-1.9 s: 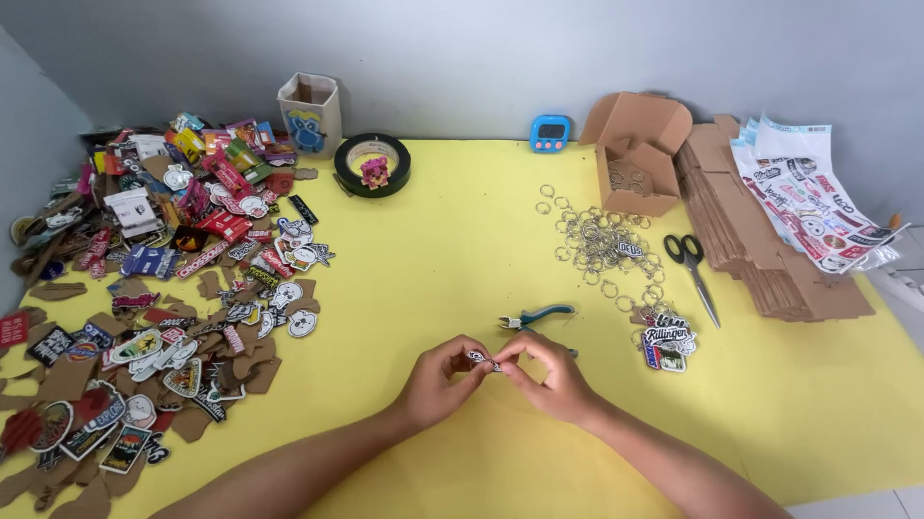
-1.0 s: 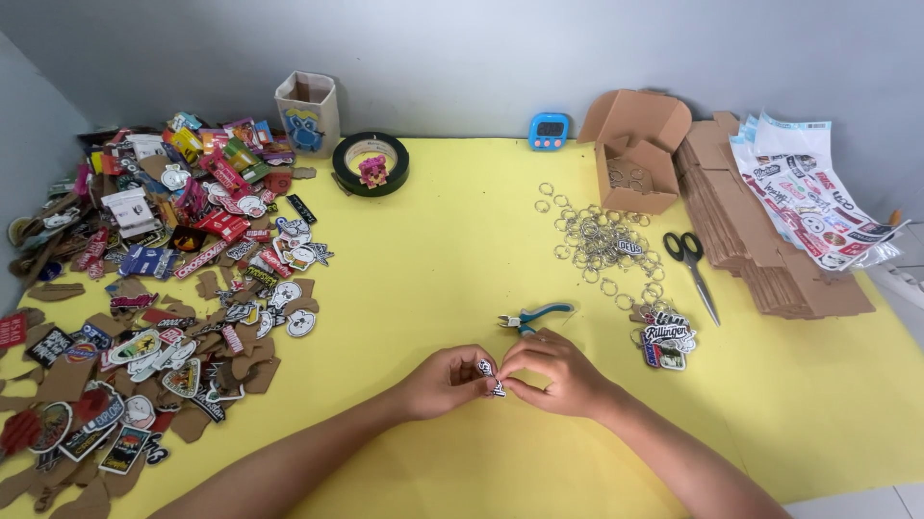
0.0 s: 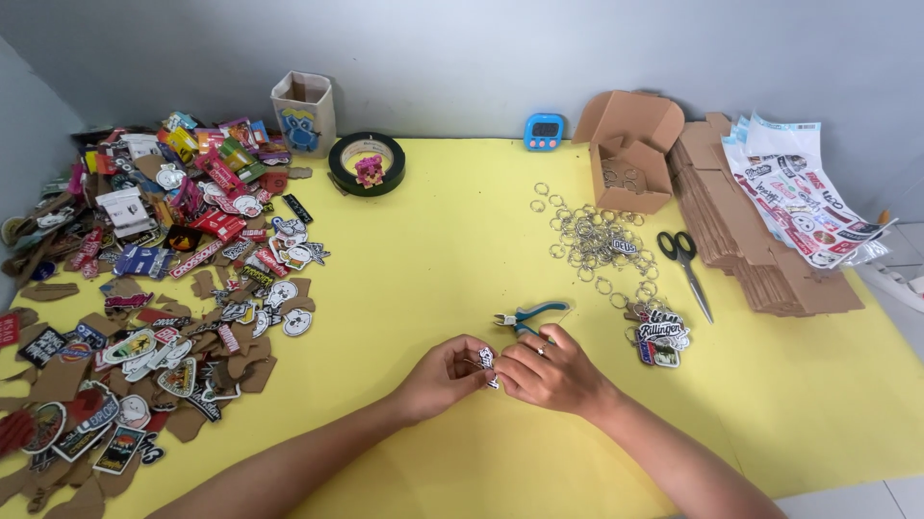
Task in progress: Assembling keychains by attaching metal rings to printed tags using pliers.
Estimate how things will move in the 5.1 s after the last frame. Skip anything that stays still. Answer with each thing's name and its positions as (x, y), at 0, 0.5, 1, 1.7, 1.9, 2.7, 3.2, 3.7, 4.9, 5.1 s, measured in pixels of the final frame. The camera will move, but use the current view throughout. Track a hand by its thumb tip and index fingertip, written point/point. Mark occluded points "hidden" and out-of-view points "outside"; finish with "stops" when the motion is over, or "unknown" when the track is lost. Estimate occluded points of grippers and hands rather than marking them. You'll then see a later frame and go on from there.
blue-handled pliers: (521, 320) (521, 320) (523, 322) (528, 350) (514, 366) stops
left hand: (492, 377)/(492, 353) (494, 376)/(496, 347) (486, 371)/(487, 337) (482, 371)/(486, 347) (482, 375)/(487, 350) (483, 382)/(485, 355) (483, 383)/(476, 360) (482, 383)/(472, 357) (483, 371)/(470, 345) (485, 370)/(469, 346)
right hand: (499, 368)/(503, 368) (502, 368)/(506, 366) (525, 354)/(530, 301) (520, 355)/(517, 339) (519, 356)/(509, 347) (520, 356)/(506, 350) (523, 355)/(507, 351) (518, 352)/(504, 349) stops

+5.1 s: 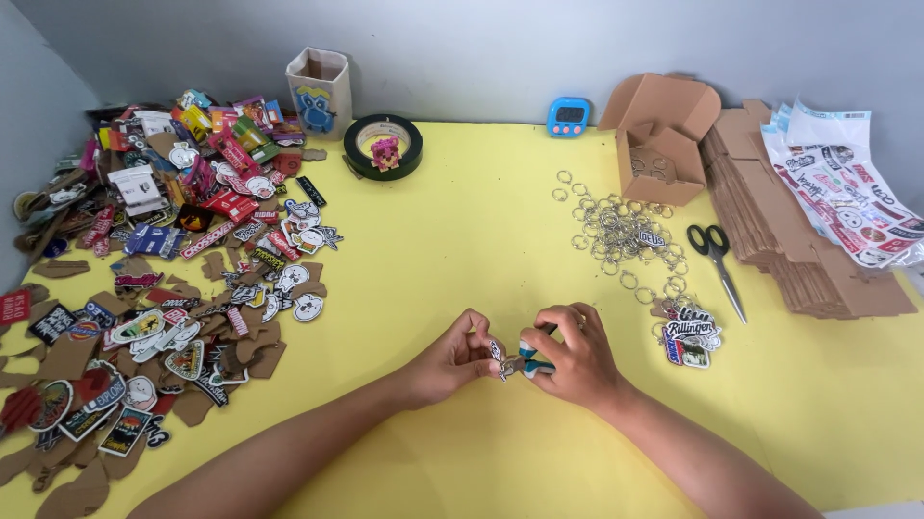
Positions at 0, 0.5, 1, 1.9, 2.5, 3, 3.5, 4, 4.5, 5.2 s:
black-and-white lettered keychain tag: (500, 360) (498, 358) (498, 359) (498, 358) (499, 342) (510, 343) (512, 358) (517, 354) (520, 374) (600, 332)
blue-handled pliers: (528, 362) (528, 361) (529, 362) (530, 361) (531, 342) stops
thin metal needle: hidden hidden hidden hidden (475, 336) (590, 310) stops
left hand: (500, 366)/(485, 341) (499, 366)/(484, 341) (500, 366)/(484, 344) (499, 362)/(485, 344) (497, 346)/(493, 330) (496, 352)/(511, 326) (511, 381)/(509, 339) (507, 369)/(508, 352) (493, 369)/(504, 371) (507, 381)/(506, 381)
right hand: (530, 352)/(525, 338) (530, 349)/(520, 336) (529, 347)/(523, 338) (537, 344)/(532, 341) (517, 360)/(527, 324) (519, 346)/(516, 345) (522, 350)/(519, 346) (528, 344)/(526, 338) (525, 353)/(518, 345) (585, 313)/(581, 308)

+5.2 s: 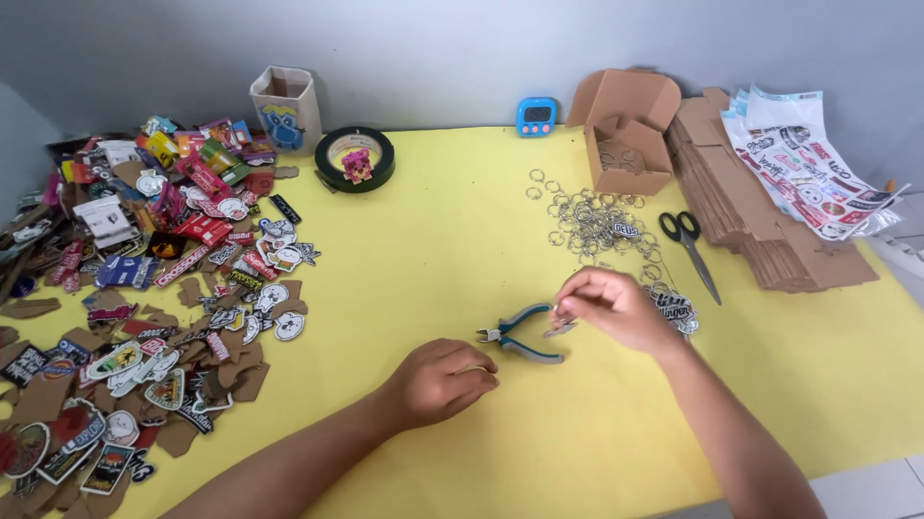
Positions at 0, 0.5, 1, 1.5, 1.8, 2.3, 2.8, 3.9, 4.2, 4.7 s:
black-and-white lettered keychain tag: (560, 324) (636, 310) stops
small red Puma tag: (240, 236) (240, 236) (240, 236) (240, 236) (240, 236) (240, 236) (219, 242) (458, 326) stops
left hand: (490, 381)/(490, 381) (485, 379)/(492, 377) (255, 274)/(261, 263) (163, 260)/(167, 248) (174, 268)/(170, 256) (211, 244)/(211, 230) (218, 245)/(229, 236) (453, 330)/(451, 317) stops
right hand: (563, 307)/(558, 303) (668, 284)/(664, 290) (494, 452)/(490, 454) (498, 423)/(493, 425) (498, 418)/(491, 423) (497, 418)/(492, 422) (497, 418)/(493, 422) (584, 308)/(570, 293) (578, 309)/(578, 304) (555, 297)/(546, 297)

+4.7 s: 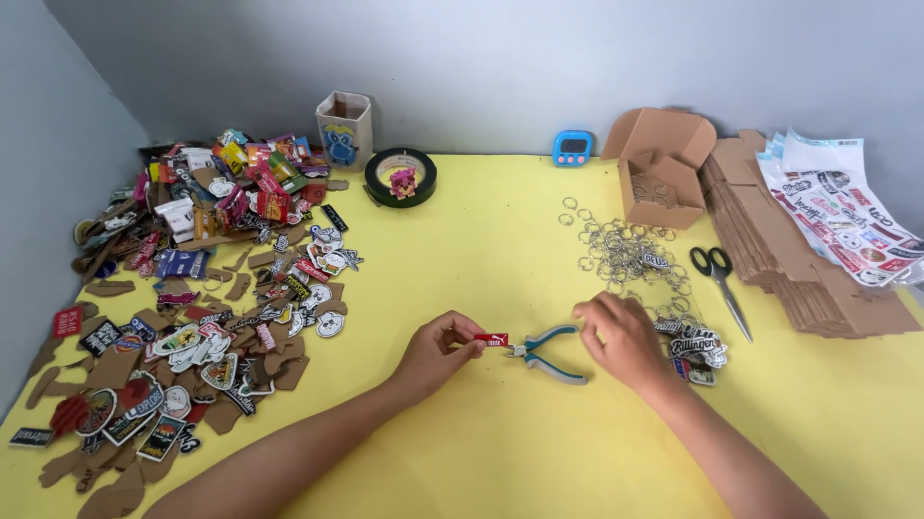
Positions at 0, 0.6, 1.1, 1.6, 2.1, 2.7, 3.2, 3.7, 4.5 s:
blue-handled pliers: (537, 352) (537, 317) (560, 311) (562, 309) (577, 317) (591, 293) stops
small red Puma tag: (491, 339) (489, 337) (485, 337) (489, 344) (533, 327) (521, 319) stops
left hand: (484, 346)/(480, 334) (481, 344)/(476, 333) (478, 342)/(481, 332) (484, 347)/(484, 341) (526, 332)/(522, 327) (518, 323)/(517, 319) (519, 328)/(513, 324) stops
right hand: (584, 320)/(576, 318) (540, 334)/(535, 320) (575, 314)/(553, 306) (567, 328)/(551, 326) (553, 324)/(559, 328) (539, 324)/(546, 327) (538, 330)/(545, 334) (536, 330)/(547, 335) (531, 331)/(544, 344)

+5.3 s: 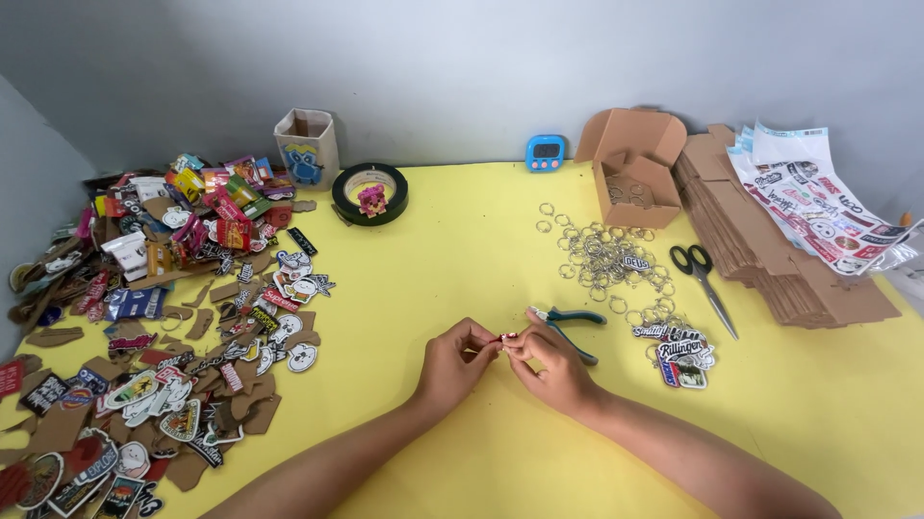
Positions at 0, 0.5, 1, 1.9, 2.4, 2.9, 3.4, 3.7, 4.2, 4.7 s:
left hand: (499, 348)/(491, 346) (498, 347)/(491, 346) (497, 345)/(489, 343) (498, 342)/(495, 339) (493, 338)/(488, 336) (498, 351)/(493, 349) (495, 347)/(482, 338) (498, 354)/(479, 325) (494, 349)/(467, 316) (495, 352)/(467, 318)
right hand: (507, 351)/(523, 363) (505, 352)/(523, 366) (505, 347)/(512, 351) (512, 341)/(515, 323) (513, 348)/(512, 346) (513, 343)/(513, 345) (513, 343)/(516, 343) (512, 338)/(515, 339) stops

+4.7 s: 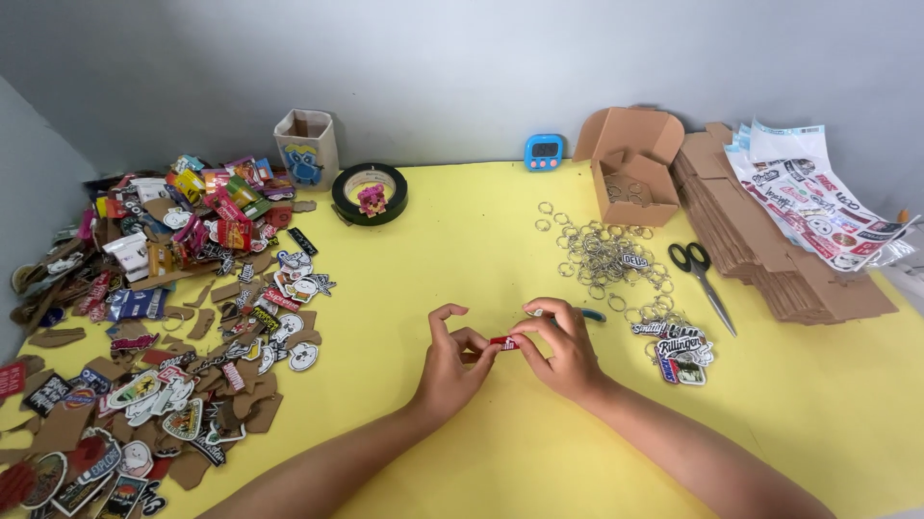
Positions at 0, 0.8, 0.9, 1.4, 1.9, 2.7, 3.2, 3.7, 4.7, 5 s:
left hand: (495, 351)/(468, 316) (499, 349)/(498, 345) stops
right hand: (515, 335)/(517, 331) (511, 345)/(511, 345) (514, 341)/(515, 341) (512, 346)/(517, 348) (507, 346)/(510, 346) (513, 348)/(515, 349) (511, 342)/(513, 344) (517, 333)/(519, 332) (516, 351)/(523, 356) (518, 346)/(523, 347)

